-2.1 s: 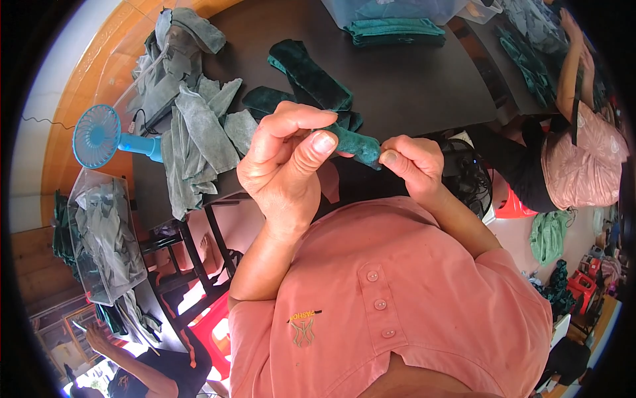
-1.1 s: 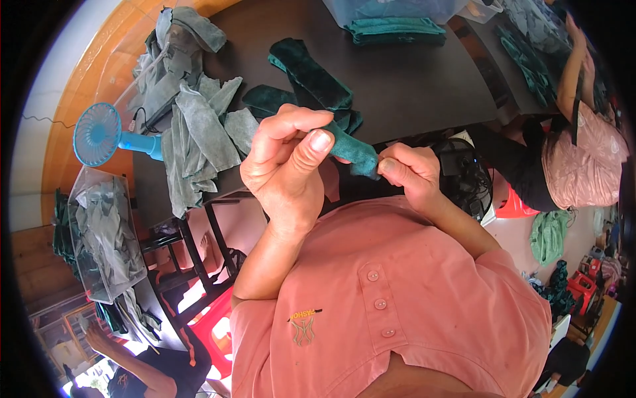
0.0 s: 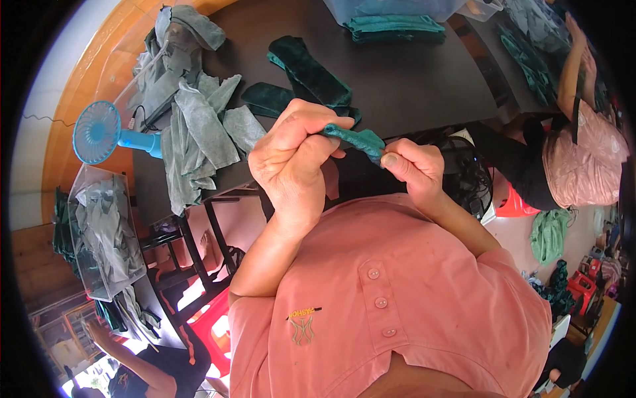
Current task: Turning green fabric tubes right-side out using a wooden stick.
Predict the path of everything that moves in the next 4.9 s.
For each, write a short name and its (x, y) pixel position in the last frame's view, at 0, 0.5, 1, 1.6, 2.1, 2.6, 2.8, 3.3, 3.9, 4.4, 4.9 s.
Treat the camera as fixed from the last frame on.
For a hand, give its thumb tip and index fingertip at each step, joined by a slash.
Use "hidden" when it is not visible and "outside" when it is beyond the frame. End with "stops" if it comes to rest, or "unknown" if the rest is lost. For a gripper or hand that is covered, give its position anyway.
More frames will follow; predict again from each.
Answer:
wooden stick: (385, 151) (387, 151) (389, 151) hidden hidden hidden hidden hidden (406, 157) (330, 39) (452, 49)
green velvet fabric tube: (360, 140) (355, 151) (363, 147) (357, 152) (367, 157) (363, 156) (368, 165) (369, 160) (365, 140) (360, 145) (378, 141)
left hand: (327, 138)/(343, 124) (323, 142)/(336, 140) (333, 144)/(340, 146) (327, 140)/(323, 148) (345, 139)/(345, 149) (374, 124)/(363, 111) (382, 130)/(376, 126) (378, 130)/(375, 112) (356, 119)/(354, 112) (376, 124)/(365, 119) (383, 124)/(371, 119)
right hand: (386, 156)/(384, 161) (381, 163)/(382, 176) (391, 157)/(390, 159) (384, 163)/(384, 178) (387, 162)/(386, 179) (383, 162)/(385, 179) (390, 164)/(391, 183) (391, 164)/(397, 186) (423, 170)/(427, 178) (363, 114)/(370, 105) (403, 87)/(402, 61)

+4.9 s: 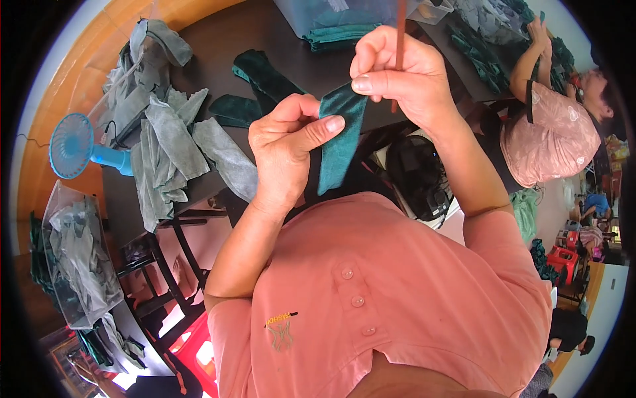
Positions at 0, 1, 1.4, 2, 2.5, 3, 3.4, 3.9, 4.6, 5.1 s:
wooden stick: (400, 45) (436, 76) (432, 100) (439, 108) (420, 112) (462, 142) (471, 138) (435, 41) (381, 23) (385, 39)
green velvet fabric tube: (340, 134) (338, 115) (361, 115) (363, 111) (359, 116) (395, 149) (409, 147) (379, 54) (345, 34) (355, 28)
left hand: (343, 119)/(331, 116) (349, 119)/(377, 135) (379, 127)/(389, 131) (387, 128)/(389, 137) (384, 131)/(388, 139) (383, 134)/(387, 133) (372, 131)/(375, 137) (338, 50)/(334, 57) (310, 39)/(299, 45) (320, 50)/(327, 35)
right hand: (359, 83)/(356, 61) (395, 104)/(402, 108) (394, 132)/(398, 138) (408, 136)/(410, 141) (396, 137)/(399, 138) (439, 166)/(435, 160) (454, 149)/(449, 149) (424, 54)/(433, 65) (378, 33)/(396, 36) (389, 35)/(383, 22)

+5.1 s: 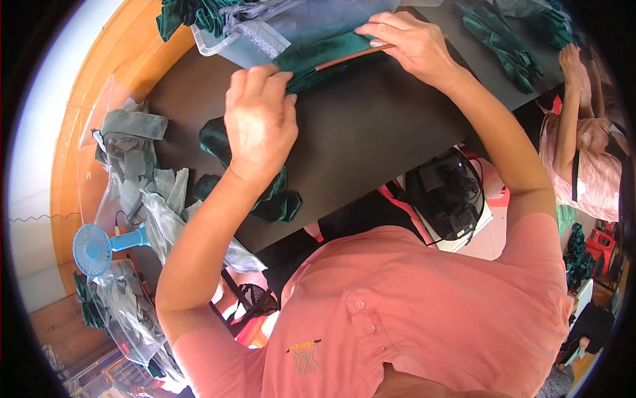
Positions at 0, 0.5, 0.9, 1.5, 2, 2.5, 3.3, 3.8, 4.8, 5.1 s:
wooden stick: (373, 51) (373, 56) (366, 141) (362, 212) (314, 225) (291, 231) (297, 228) (288, 217) (303, 211) (309, 210)
green velvet fabric tube: (231, 154) (231, 154) (246, 169) (237, 180) (218, 206) (218, 199) (212, 244) (193, 260) (201, 272) (213, 264)
green velvet fabric tube: hidden hidden hidden (245, 164) (227, 163) stops
left hand: (288, 97)/(290, 76) (283, 92)/(286, 81) (264, 180)/(248, 180) (230, 162)/(231, 164) (199, 198)/(199, 188) (223, 196)/(223, 194) (260, 237)/(254, 234) (240, 228)/(210, 199) (202, 241)/(172, 204) (205, 230)/(200, 210)
right hand: (377, 43)/(363, 29) (376, 53)/(365, 38) (394, 144)/(399, 172) (364, 219)/(366, 236) (313, 232)/(324, 241) (287, 237)/(303, 247) (275, 224)/(287, 233) (298, 232)/(303, 238) (308, 223)/(310, 214) (314, 225)/(317, 217)

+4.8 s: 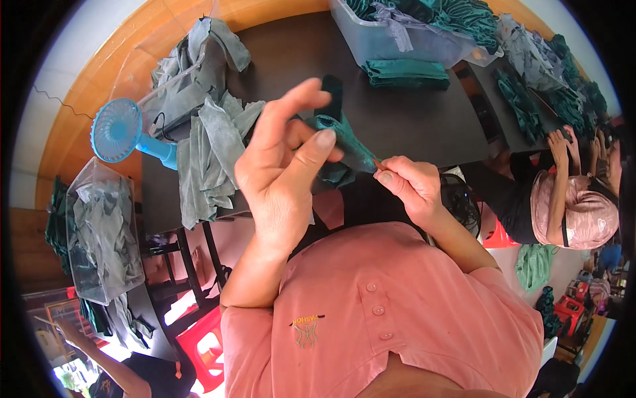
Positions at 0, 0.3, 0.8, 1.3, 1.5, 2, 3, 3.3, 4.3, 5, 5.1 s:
wooden stick: (379, 165) (380, 168) (386, 173) (384, 178) (384, 178) (394, 180) (396, 181) (400, 184) (407, 182) (398, 183) (397, 183)
green velvet fabric tube: (348, 141) (351, 146) (359, 163) (357, 163) (358, 167) (367, 176) (371, 172) (375, 176) (383, 173) (382, 177) (379, 177)
left hand: (326, 134)/(314, 92) (325, 130)/(331, 111) (345, 147)/(353, 130) (326, 147)/(347, 133) (327, 153)/(348, 142) (335, 158)/(358, 153) (346, 158)/(346, 159) (345, 156)/(358, 154) (356, 158)/(374, 160) (360, 158)/(370, 163) (359, 162)/(368, 168)
right hand: (382, 174)/(380, 171) (384, 179)/(382, 177) (388, 182)/(386, 177) (386, 185)/(384, 188) (385, 187)/(385, 186) (396, 188)/(390, 187) (399, 188)/(397, 195) (402, 188)/(399, 191) (407, 188)/(403, 189) (402, 189)/(397, 201) (397, 190)/(396, 201)

